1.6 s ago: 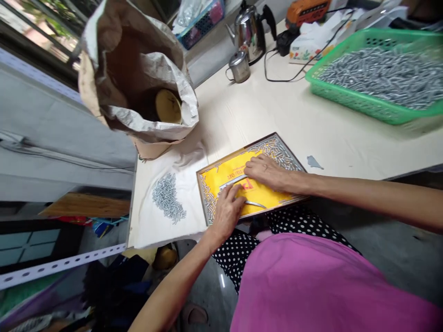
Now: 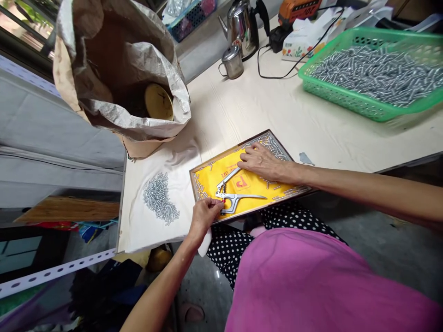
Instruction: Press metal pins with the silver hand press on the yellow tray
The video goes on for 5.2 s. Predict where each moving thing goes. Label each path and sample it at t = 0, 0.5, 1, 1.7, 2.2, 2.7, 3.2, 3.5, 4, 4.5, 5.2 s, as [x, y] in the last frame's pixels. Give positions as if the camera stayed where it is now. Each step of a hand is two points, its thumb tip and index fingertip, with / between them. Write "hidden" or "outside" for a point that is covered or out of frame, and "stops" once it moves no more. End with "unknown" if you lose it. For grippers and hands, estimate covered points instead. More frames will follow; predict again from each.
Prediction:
left hand: [225, 203]/[222, 207] [225, 205]/[222, 213] [224, 207]/[222, 213] [240, 195]/[236, 176] [238, 192]/[234, 184] [239, 199]/[240, 197] [193, 186]/[195, 183] [170, 199]/[173, 198] [164, 192]/[164, 189] [160, 192]/[153, 187] [190, 199]/[188, 188]
right hand: [245, 166]/[243, 168] [242, 191]/[236, 170] [248, 199]/[235, 179] [243, 193]/[239, 175] [241, 188]/[240, 182] [234, 167]/[236, 171] [242, 160]/[243, 165] [242, 163]/[243, 167] stops

